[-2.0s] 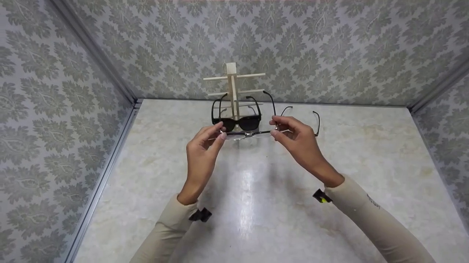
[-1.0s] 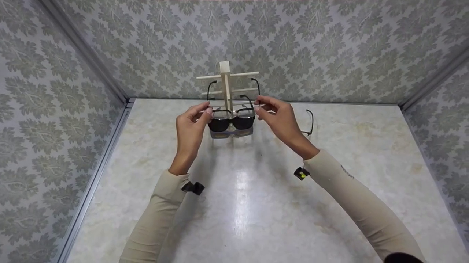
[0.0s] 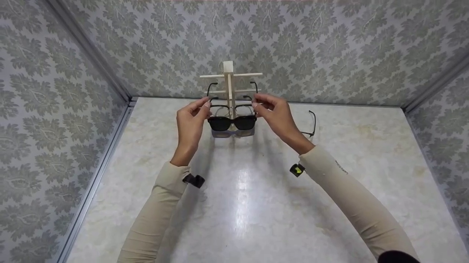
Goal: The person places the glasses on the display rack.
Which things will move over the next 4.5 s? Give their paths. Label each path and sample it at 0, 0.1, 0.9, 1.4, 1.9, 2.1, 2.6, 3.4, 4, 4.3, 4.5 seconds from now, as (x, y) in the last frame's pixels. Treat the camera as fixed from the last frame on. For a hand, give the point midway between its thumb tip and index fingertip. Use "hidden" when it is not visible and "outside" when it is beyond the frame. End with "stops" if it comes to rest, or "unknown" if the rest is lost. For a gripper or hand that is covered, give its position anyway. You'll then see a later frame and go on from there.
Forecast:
left hand: (205, 99) (205, 100) (203, 101) (196, 112) (209, 129) (216, 134) (236, 143) (263, 145) (272, 137) (273, 135) (273, 131)
right hand: (248, 99) (247, 100) (248, 101) (262, 104) (279, 111) (285, 115) (298, 127) (311, 136) stops

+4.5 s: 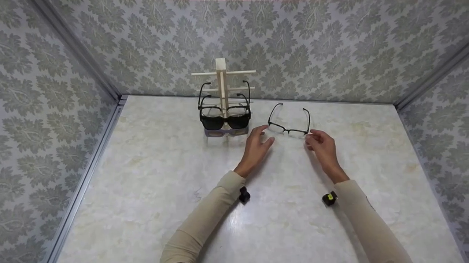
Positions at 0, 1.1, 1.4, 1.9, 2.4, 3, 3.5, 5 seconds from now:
thin half-rim glasses: (287, 130) (287, 130) (287, 134) (288, 146) (290, 148) (289, 147) (288, 142) (291, 125)
left hand: (267, 130) (268, 125) (267, 128) (266, 135) (268, 136) (266, 133) (265, 131) (265, 112)
right hand: (303, 132) (303, 129) (304, 131) (305, 137) (306, 141) (307, 139) (306, 135) (313, 114)

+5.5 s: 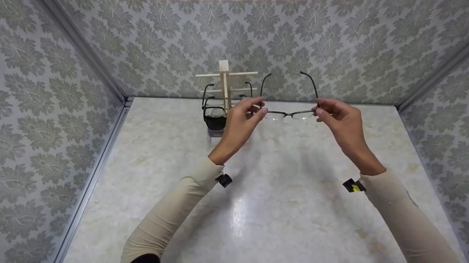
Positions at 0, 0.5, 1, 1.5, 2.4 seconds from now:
thin half-rim glasses: (289, 115) (280, 103) (265, 95) (248, 88) (226, 91)
left hand: (263, 103) (252, 91) (236, 80) (218, 74) (196, 79)
right hand: (311, 105) (303, 95) (288, 86) (272, 80) (247, 80)

